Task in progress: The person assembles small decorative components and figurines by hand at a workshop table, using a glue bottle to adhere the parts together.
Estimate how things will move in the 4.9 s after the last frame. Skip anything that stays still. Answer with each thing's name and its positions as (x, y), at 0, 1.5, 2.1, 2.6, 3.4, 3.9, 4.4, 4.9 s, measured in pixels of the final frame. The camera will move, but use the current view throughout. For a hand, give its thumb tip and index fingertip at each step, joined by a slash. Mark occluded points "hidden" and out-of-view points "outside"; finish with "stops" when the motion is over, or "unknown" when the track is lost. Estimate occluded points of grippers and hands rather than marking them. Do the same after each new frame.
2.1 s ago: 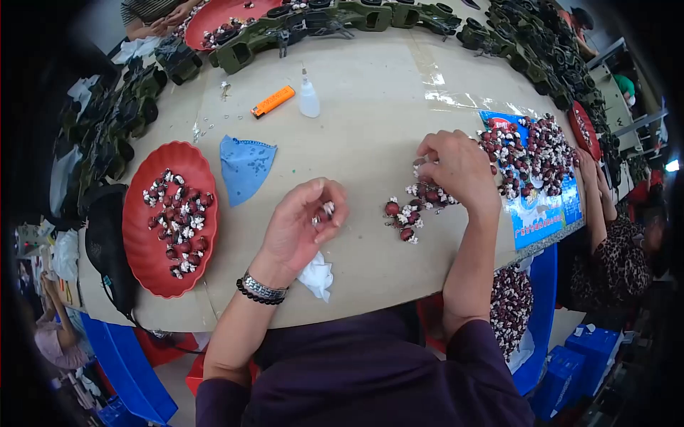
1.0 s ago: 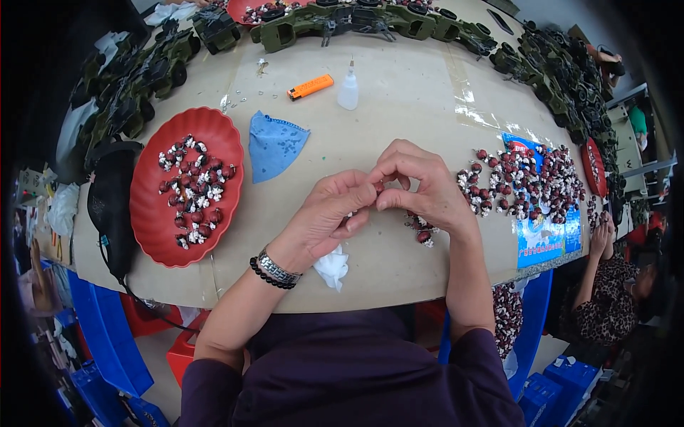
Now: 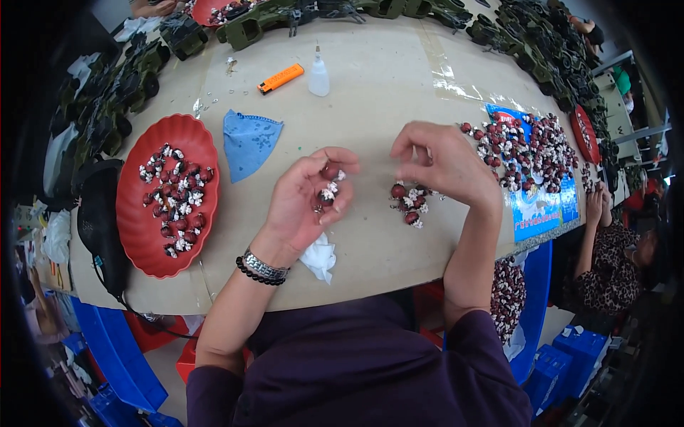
bunch of small red and white figurines: (326, 196) (321, 195) (321, 197) (318, 196) (318, 191) (339, 207) stops
small red and white figurine: hidden hidden hidden hidden (424, 161) (368, 170) (358, 169) (353, 171)
left hand: (320, 147)/(351, 158) (333, 157)/(341, 142) (325, 153)/(342, 142) (317, 149)/(338, 145) (302, 152)/(326, 171) (345, 165)/(364, 176) (353, 174)/(365, 173) (342, 166)/(361, 172)
right hand: (399, 164)/(403, 150) (341, 141)/(347, 153) (334, 162)/(352, 156) (333, 174)/(345, 158) (428, 166)/(434, 153) (380, 177)/(359, 150) (370, 175)/(355, 156) (358, 175)/(351, 157)

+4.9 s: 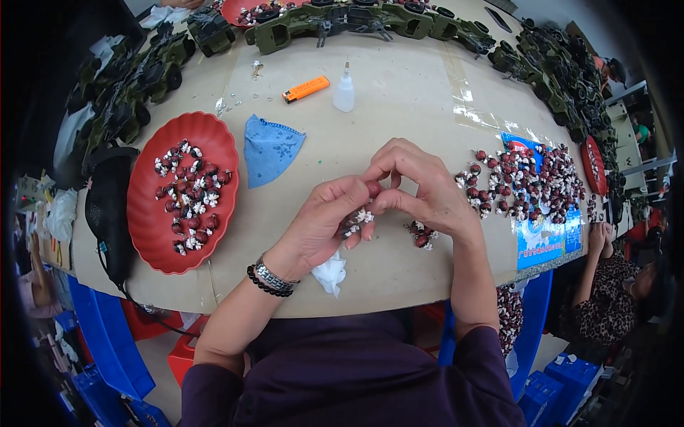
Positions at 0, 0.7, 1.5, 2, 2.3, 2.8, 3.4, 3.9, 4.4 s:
bunch of small red and white figurines: (356, 221) (349, 219) (340, 212) (337, 205) (344, 219) (345, 213) (327, 190) (336, 205) (346, 208)
pile of red and white figurines: (496, 185) (496, 185) (505, 193) (523, 188) (499, 178) (465, 169) (460, 155) (449, 144) (449, 144)
left hand: (363, 184)/(379, 192) (350, 179)/(380, 192) (335, 173)/(346, 200) (325, 167)/(336, 198) (335, 178)/(345, 210) (340, 175)/(348, 203) (322, 155)/(341, 159) (340, 161)/(358, 171) (347, 172)/(365, 179)
right hand: (377, 195)/(372, 177) (424, 184)/(418, 156) (417, 260)/(440, 195) (429, 180)/(450, 141) (542, 197)/(563, 195) (478, 184)/(503, 165) (403, 185)/(397, 164) (364, 178)/(352, 157) (366, 183)/(354, 160)

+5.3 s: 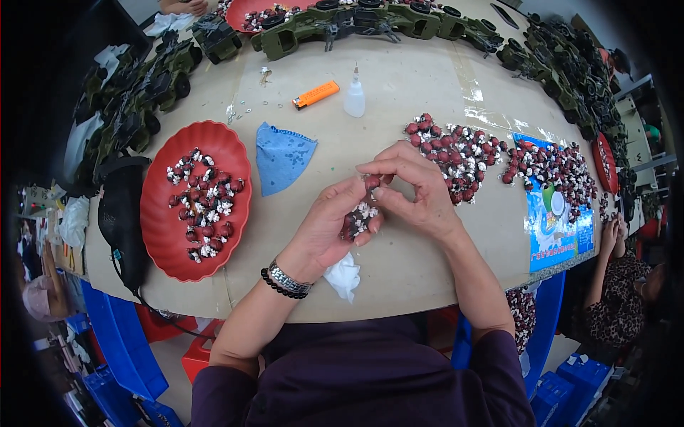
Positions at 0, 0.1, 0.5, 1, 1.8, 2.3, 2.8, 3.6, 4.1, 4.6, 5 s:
bunch of small red and white figurines: (359, 219) (360, 219) (351, 208) (345, 224) (358, 227) (357, 227) (359, 227) hidden hidden hidden hidden
small red and white figurine: (372, 186) (373, 186) (355, 188) hidden hidden hidden hidden hidden hidden hidden hidden
small red and white figurine: hidden hidden (405, 163) (388, 174) (377, 186) (375, 189) (374, 192) hidden hidden hidden hidden
small red and white figurine: hidden hidden hidden hidden hidden hidden hidden (399, 155) (381, 185) (379, 188) (368, 189)
left hand: (360, 176)/(382, 187) (361, 176)/(382, 187) (335, 173)/(364, 184) (358, 177)/(372, 182) (367, 186)/(382, 197) (358, 178)/(379, 190) (358, 180)/(381, 195) (249, 146)/(232, 134) (373, 193)/(372, 174) (374, 202)/(371, 178) (354, 178)/(372, 186)
right hand: (381, 192)/(364, 169) (383, 191)/(367, 168) (416, 165)/(405, 144) (395, 180)/(391, 159) (386, 184)/(375, 176) (385, 189)/(381, 176) (391, 186)/(384, 177) (411, 161)/(398, 149) (388, 189)/(377, 144) (386, 193)/(374, 147) (375, 202)/(375, 151)

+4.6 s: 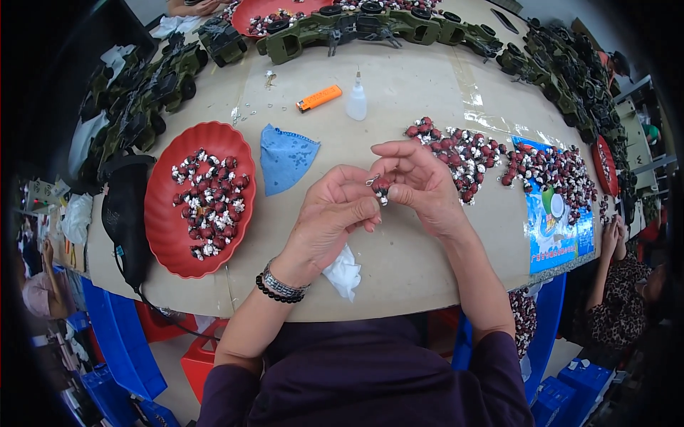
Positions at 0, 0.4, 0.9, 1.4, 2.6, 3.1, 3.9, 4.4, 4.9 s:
small red and white figurine: (381, 188) (370, 188) (361, 192) (354, 214) (358, 218) (350, 216) (351, 221) stops
small red and white figurine: hidden hidden hidden (397, 176) (370, 193) (359, 199) hidden hidden hidden
left hand: (375, 201)/(373, 178) (356, 178)/(373, 186) (356, 177)/(365, 176) (371, 183)/(375, 185) (355, 172)/(381, 191) (347, 172)/(372, 185) (370, 186)/(371, 177) (366, 183)/(369, 177) (361, 176)/(380, 177)
right hand: (387, 192)/(376, 147) (377, 201)/(377, 152) (431, 164)/(430, 149) (399, 187)/(395, 173) (377, 200)/(384, 181) (432, 171)/(437, 163) (382, 187)/(377, 174) (377, 190)/(379, 178) (370, 207)/(385, 185)

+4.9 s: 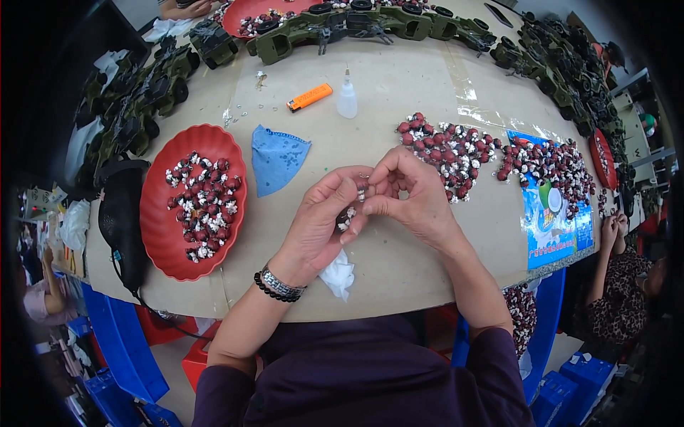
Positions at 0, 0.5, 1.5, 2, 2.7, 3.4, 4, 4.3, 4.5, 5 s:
pile of red and white figurines: (451, 151) (451, 151) (451, 151) (451, 151) (451, 151) (451, 151) (451, 151) (451, 151) (434, 158) (410, 183)
small red and white figurine: hidden hidden (376, 194) (371, 193) (367, 194) (346, 177) (360, 185) (355, 182) (245, 144) hidden
left hand: (350, 175)/(371, 175) (338, 169)/(360, 166) (360, 189)/(364, 175) (360, 187)/(374, 187) (355, 181)/(380, 195) (325, 173)/(354, 181) (346, 183)/(368, 199) (336, 179)/(358, 190) (240, 151)/(273, 137) (238, 149)/(273, 138)
right hand: (361, 206)/(375, 183) (423, 149)/(433, 139) (383, 198)/(377, 165) (376, 203)/(372, 168) (375, 197)/(361, 182) (379, 184)/(373, 151) (370, 190)/(358, 179) (384, 181)/(371, 162) (435, 136)/(437, 114) (405, 164)/(396, 152)

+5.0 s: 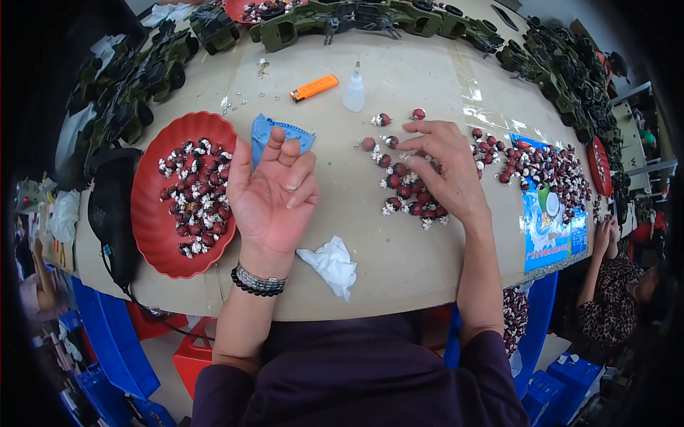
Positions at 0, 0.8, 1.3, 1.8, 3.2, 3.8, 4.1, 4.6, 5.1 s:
pile of red and white figurines: (417, 181) (458, 172) stops
small red and white figurine: hidden (376, 182) (373, 183) (372, 189) (342, 222) (345, 216) (338, 220) (348, 214) (348, 215)
left hand: (239, 138)/(279, 127) (365, 179)/(377, 175) (369, 186)/(380, 186) (355, 175)/(381, 191) (359, 182)/(367, 179) (354, 174)/(369, 186) (349, 177)/(359, 183) (363, 181)/(373, 186) (352, 173)/(379, 182)
right hand: (412, 161)/(404, 148) (386, 182)/(376, 159) (380, 181)/(372, 170) (382, 186)/(367, 171) (374, 194)/(368, 176) (366, 198)/(360, 177) (366, 195)/(359, 171) (378, 186)/(368, 172) (381, 184)/(374, 160)

